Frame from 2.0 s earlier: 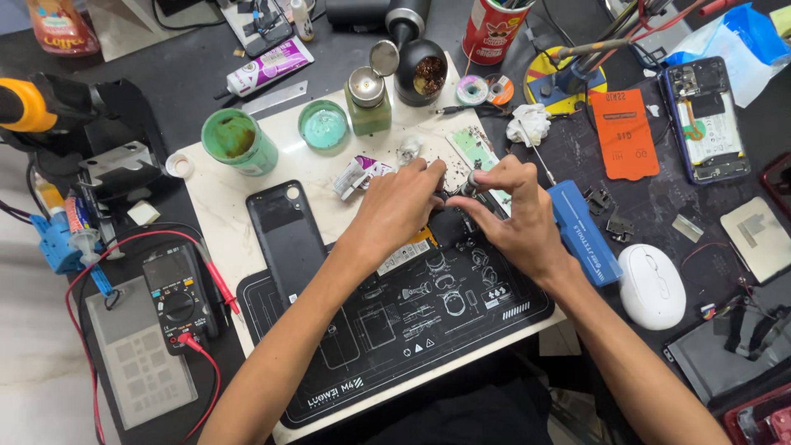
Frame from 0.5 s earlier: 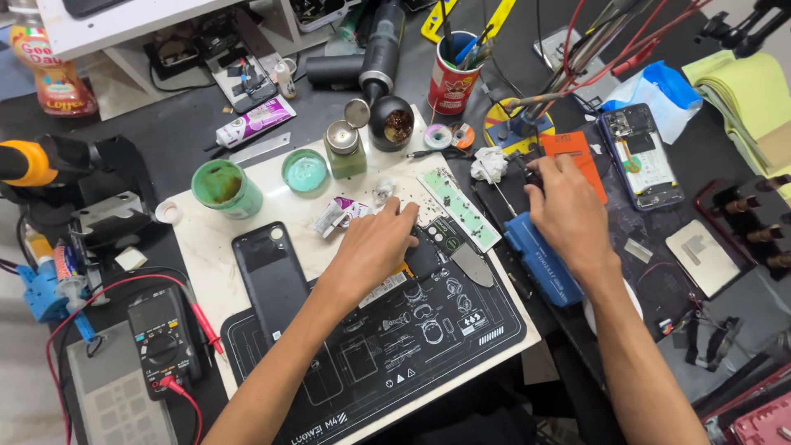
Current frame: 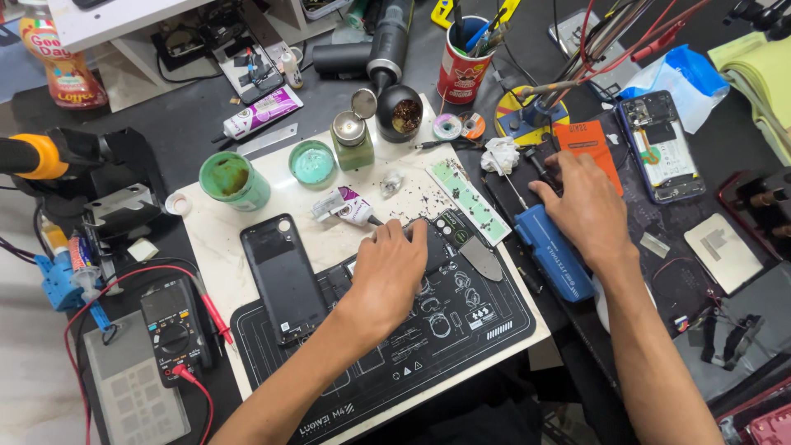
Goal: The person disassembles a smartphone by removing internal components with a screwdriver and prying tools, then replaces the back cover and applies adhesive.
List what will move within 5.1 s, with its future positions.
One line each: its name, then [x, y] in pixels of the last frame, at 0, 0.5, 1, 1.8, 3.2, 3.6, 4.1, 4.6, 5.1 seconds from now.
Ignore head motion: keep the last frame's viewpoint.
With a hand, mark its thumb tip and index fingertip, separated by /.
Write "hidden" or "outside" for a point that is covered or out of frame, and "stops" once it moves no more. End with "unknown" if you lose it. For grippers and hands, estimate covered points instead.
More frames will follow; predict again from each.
black smartphone body: [398, 263] [390, 273] [395, 297] [228, 266] [377, 218] [381, 221] [379, 220] [376, 220] [385, 220]
black phone back cover: [284, 279] [284, 279] [284, 279] [315, 290] [428, 190] [395, 212] [398, 206] [394, 212] [389, 218]
left hand: [409, 282]/[412, 237] [398, 277]/[413, 239] [395, 311]/[385, 264] [209, 247]/[218, 218] [381, 227]/[351, 162] [385, 239]/[354, 160] [384, 247]/[356, 154] [382, 252]/[353, 150] [388, 254]/[359, 156]
right hand: [534, 188]/[553, 166] [532, 176]/[553, 152] [457, 226]/[457, 210] [340, 282]/[350, 276] [476, 188]/[438, 174] [415, 267]/[415, 189] [413, 280]/[419, 191] [406, 301]/[417, 213] [398, 303]/[407, 218]

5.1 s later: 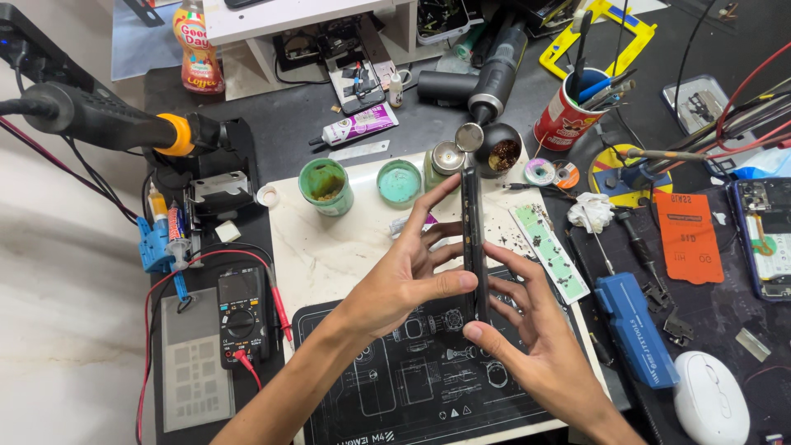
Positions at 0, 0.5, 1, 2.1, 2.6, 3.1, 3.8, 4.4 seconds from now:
black smartphone body: [470, 247] [463, 247] [476, 239] [444, 274] [447, 282] [470, 258] [499, 309] [476, 246]
black phone back cover: [478, 247] [469, 247] [500, 224] [456, 248] hidden hidden [496, 273] [495, 272]
left hand: [471, 283]/[454, 179] [470, 269]/[431, 176] [427, 218]/[399, 163] [412, 222]/[431, 212] [417, 219]/[424, 225] [432, 243]/[442, 203] [483, 289]/[494, 277] [433, 235]/[445, 221]
right hand: [467, 333]/[489, 249] [457, 328]/[484, 257] [526, 287]/[516, 269] [507, 288]/[481, 275] [472, 331]/[481, 275] [470, 319]/[507, 233] [510, 285]/[504, 272] [520, 269]/[520, 259]

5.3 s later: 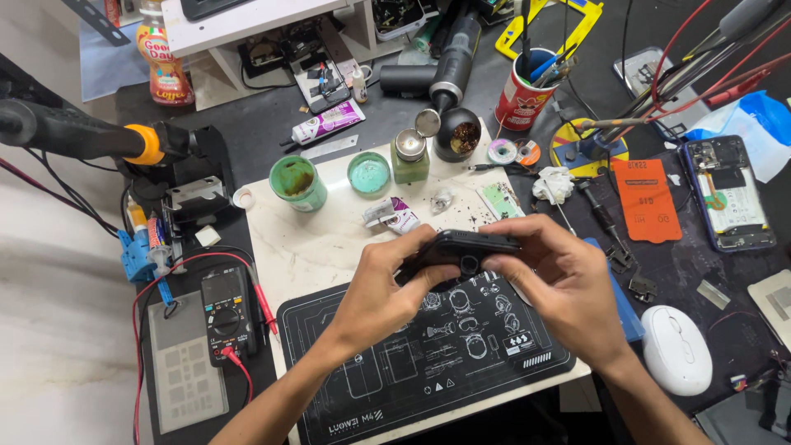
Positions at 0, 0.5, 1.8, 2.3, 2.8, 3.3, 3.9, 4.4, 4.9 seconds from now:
black smartphone body: [457, 253] [440, 273] [489, 240] [462, 231] [431, 262] [446, 258] [439, 271] [464, 298] [443, 296]
black phone back cover: [462, 244] [447, 266] [465, 247] [447, 241] [450, 259] [454, 251] hidden hidden hidden
open green plastic jar: [297, 183] [297, 183] [297, 183] [297, 183] [297, 183] [297, 183] [297, 183] [301, 207] [295, 220]
left hand: [451, 270]/[456, 249] [451, 281]/[461, 260] [423, 252]/[425, 236] [414, 250]/[415, 234] [435, 281]/[446, 271] [441, 280]/[457, 263] [428, 265]/[413, 216] [309, 235]/[291, 182] [312, 203]/[288, 156]
right hand: [492, 263]/[487, 234] [479, 284]/[476, 254] [504, 271]/[508, 215] [511, 252]/[509, 232] [473, 274]/[472, 244] [483, 265]/[483, 242] [485, 264]/[482, 254] [488, 247]/[485, 233] [458, 282]/[445, 255]

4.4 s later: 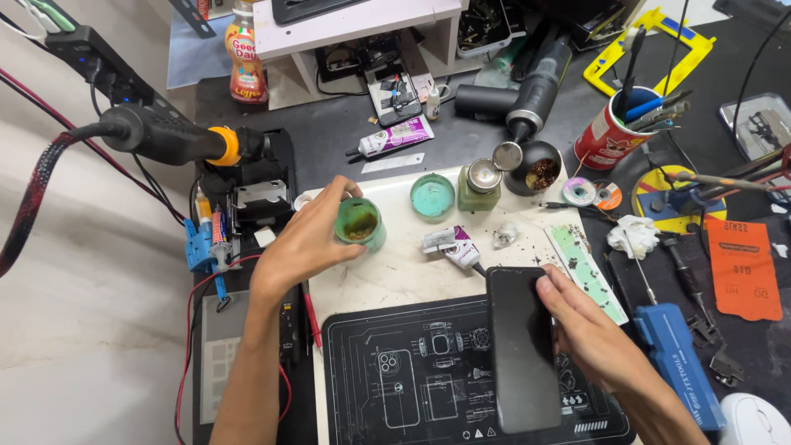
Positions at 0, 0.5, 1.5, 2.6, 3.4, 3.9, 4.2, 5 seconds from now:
white and purple glue tube: [394, 137] [394, 137] [402, 153] [481, 338] [470, 352] [463, 354] [475, 345] [329, 148]
left hand: [364, 254]/[353, 199] [374, 225]/[357, 176] [400, 165]/[390, 139] [512, 380]/[499, 366] [509, 379]/[505, 391] [506, 384]/[494, 396] [517, 390]/[487, 351] [363, 162]/[355, 129]
right hand: [542, 289]/[537, 270] [510, 324]/[496, 291] [462, 363]/[478, 290] [529, 330]/[535, 325] [531, 346]/[536, 343] [519, 356]/[524, 350] [516, 338]/[527, 344] [498, 357]/[504, 314]

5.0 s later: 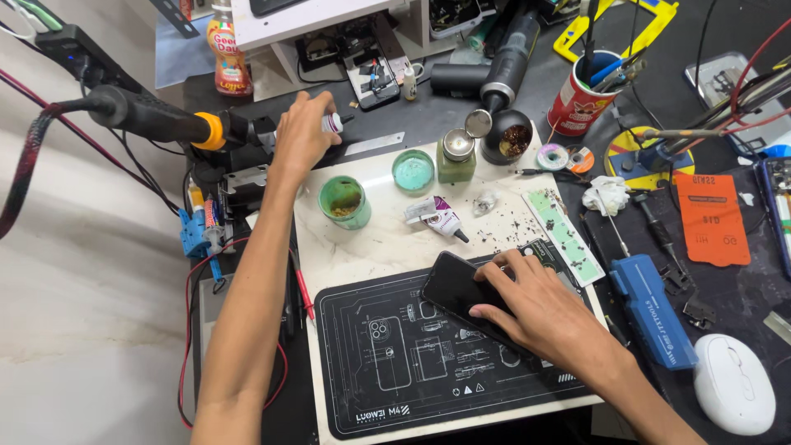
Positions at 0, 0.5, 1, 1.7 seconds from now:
open green plastic jar: [344, 203] [358, 203] [385, 120] [419, 105]
left hand: [341, 142]/[331, 109] [367, 216]/[376, 158] [396, 132]/[392, 67] [439, 199]/[431, 184]
right hand: [474, 315]/[480, 276] [479, 341]/[468, 255] [479, 344]/[459, 257] [477, 334]/[473, 247]

